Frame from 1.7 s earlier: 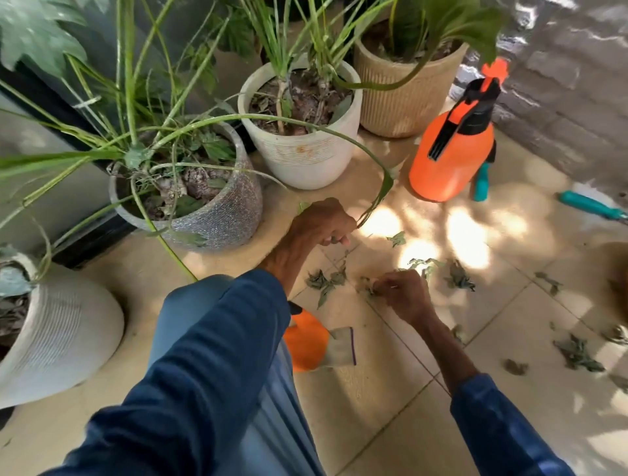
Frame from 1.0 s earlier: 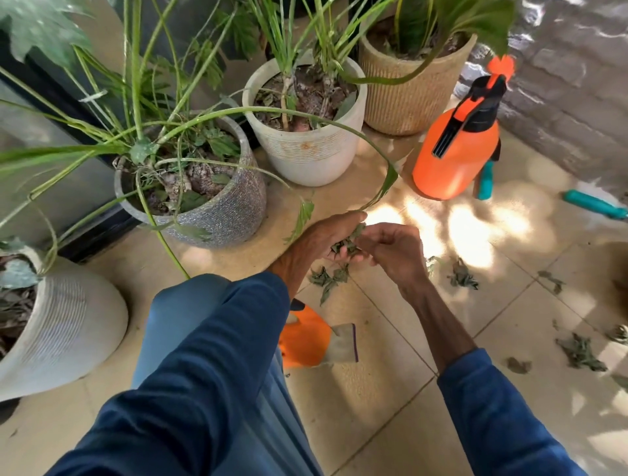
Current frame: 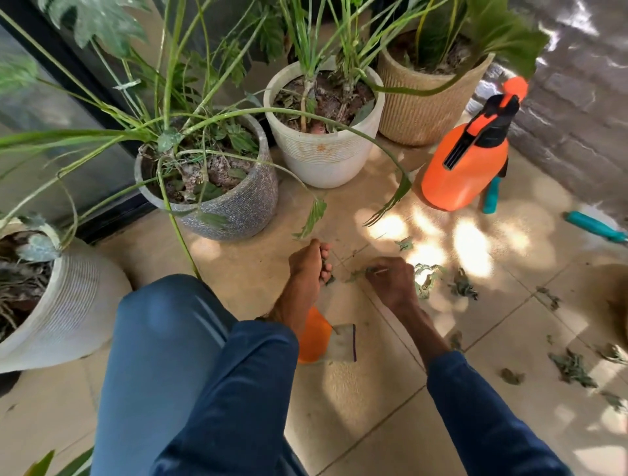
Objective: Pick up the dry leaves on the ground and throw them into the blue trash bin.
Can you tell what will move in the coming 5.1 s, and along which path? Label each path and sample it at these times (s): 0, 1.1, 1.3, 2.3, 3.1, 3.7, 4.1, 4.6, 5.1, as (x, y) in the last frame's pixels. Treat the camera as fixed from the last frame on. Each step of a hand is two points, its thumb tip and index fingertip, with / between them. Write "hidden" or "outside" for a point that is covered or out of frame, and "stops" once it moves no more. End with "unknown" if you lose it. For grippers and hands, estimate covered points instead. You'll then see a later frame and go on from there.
bunch of dry green leaves: (325, 265) hidden hidden hidden (374, 254) (406, 251) (429, 250) (460, 248) (474, 251)
left hand: (319, 246)/(329, 250) (283, 248)/(300, 253) (287, 249)/(302, 256) (377, 240)/(384, 255) (371, 234)/(379, 245) (400, 220)/(402, 241) (431, 244)/(441, 254) (449, 238)/(463, 244) (470, 243)/(480, 243)
right hand: (370, 274)/(363, 268) (328, 279)/(329, 267) (321, 273)/(324, 269) (386, 273)/(375, 269) (400, 245)/(404, 240) (430, 241)/(425, 245) (452, 261)/(438, 262) (459, 262)/(461, 253) (470, 344)/(470, 329)

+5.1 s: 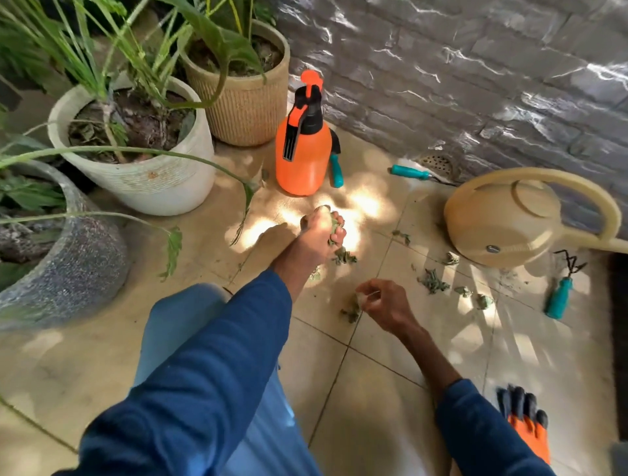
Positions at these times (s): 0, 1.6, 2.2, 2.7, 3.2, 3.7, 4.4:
bunch of dry green leaves: (333, 226) (353, 265) (368, 260) (371, 254) (371, 265) hidden hidden
brown dry leaf: hidden hidden (399, 312) (395, 247) hidden hidden hidden
left hand: (328, 220)/(334, 218) (358, 231)/(360, 248) (366, 243)/(374, 246) (370, 232)/(380, 245) (373, 231)/(390, 248) (356, 231)/(362, 240) (286, 222)/(290, 234)
right hand: (362, 302)/(358, 290) (362, 251)/(356, 250) (391, 318)/(392, 312) (394, 251)/(402, 240) (377, 252)/(376, 242) (384, 261)/(373, 250) (343, 262)/(345, 253)

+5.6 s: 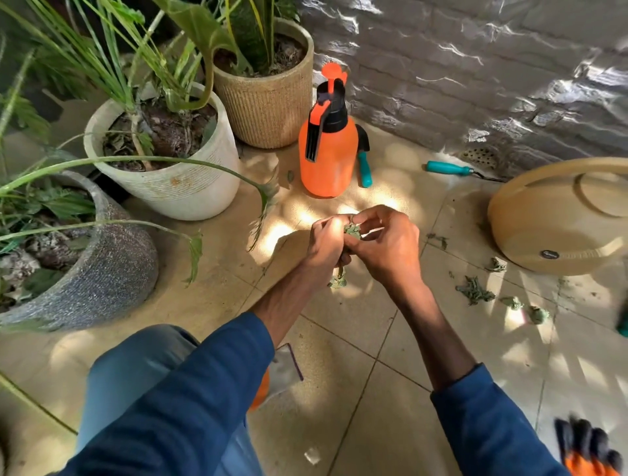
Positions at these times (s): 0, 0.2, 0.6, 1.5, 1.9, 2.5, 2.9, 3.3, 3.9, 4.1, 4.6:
bunch of dry green leaves: (350, 233) (346, 228) (337, 227) (318, 227) (320, 232) (319, 223) (306, 214) (308, 212) (313, 213) (320, 218) (330, 230)
left hand: (340, 226)/(350, 227) (335, 228)/(348, 224) (338, 215)/(339, 230) (312, 215)/(318, 225) (317, 220)/(324, 227) (322, 211)/(328, 219) (295, 206)/(309, 212) (294, 203)/(307, 201) (307, 207)/(314, 202) (315, 215)/(321, 209) (325, 190)/(334, 216)
right hand: (344, 234)/(356, 223) (341, 235)/(358, 229) (336, 237)/(326, 230) (344, 252)/(338, 253) (352, 244)/(352, 237) (315, 233)/(329, 224) (316, 229)/(308, 226) (363, 262)/(367, 253) (358, 280)/(357, 273) (369, 254)/(372, 243) (332, 219)/(328, 217)

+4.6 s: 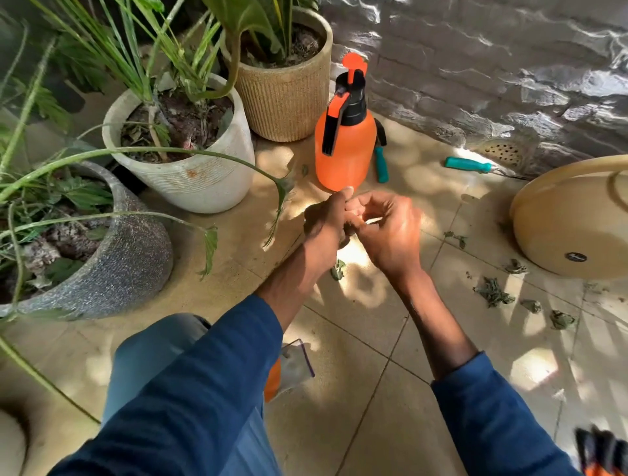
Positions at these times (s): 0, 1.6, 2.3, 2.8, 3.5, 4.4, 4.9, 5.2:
bunch of dry green leaves: (347, 226) (365, 222) hidden hidden hidden hidden hidden hidden
small curled dry leaf: (455, 238) (448, 250) outside hidden hidden hidden hidden hidden
left hand: (343, 184)/(352, 212) (387, 208)/(388, 218) unknown
right hand: (350, 215)/(346, 213) (447, 258)/(444, 254) unknown

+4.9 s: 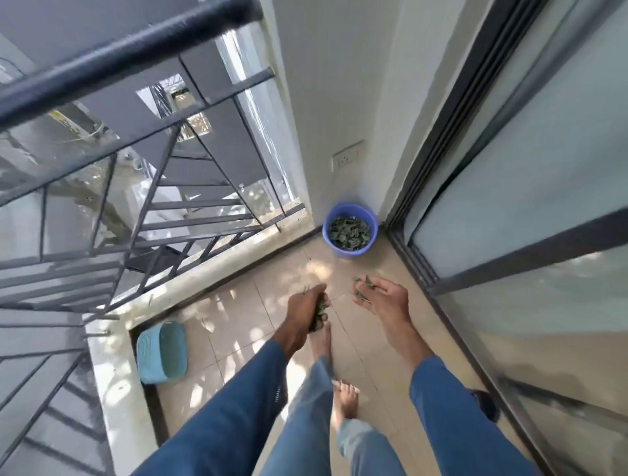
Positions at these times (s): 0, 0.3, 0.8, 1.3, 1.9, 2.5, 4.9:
bunch of dry green leaves: (320, 310) (334, 253) (348, 231) (348, 231) (348, 231) (348, 231) hidden
small curled dry leaf: (364, 288) (356, 250) hidden hidden hidden hidden hidden
left hand: (326, 287)/(323, 300) (339, 234)/(339, 243) (353, 207)/(347, 221) (363, 227)/(346, 221) (395, 285)/(374, 281) outside outside
right hand: (356, 287)/(358, 281) (351, 248)/(354, 247) (356, 233)/(354, 232) (372, 244)/(368, 243) (422, 325)/(416, 321) outside outside

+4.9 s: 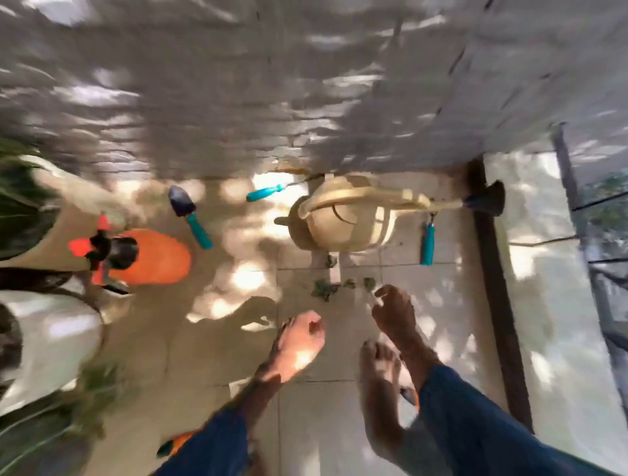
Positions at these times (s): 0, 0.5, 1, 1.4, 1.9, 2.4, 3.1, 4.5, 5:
bunch of dry green leaves: (325, 290) (325, 290) (325, 290) (325, 290) (325, 290) (325, 290) (325, 290) (283, 233) (287, 248)
left hand: (319, 328)/(326, 329) (324, 282)/(332, 287) (324, 261)/(324, 268) (315, 263)/(331, 269) (298, 254)/(309, 246) (293, 256)/(308, 258) (288, 251)/(303, 261) (274, 245)/(285, 252) (272, 245)/(283, 258)
right hand: (377, 304)/(380, 302) (378, 275)/(371, 276) (330, 274)/(337, 270) (317, 272)/(314, 266) (358, 289)/(355, 283) (340, 282)/(338, 279) (333, 272)/(333, 269) (293, 290)/(287, 287) (383, 365)/(384, 335)

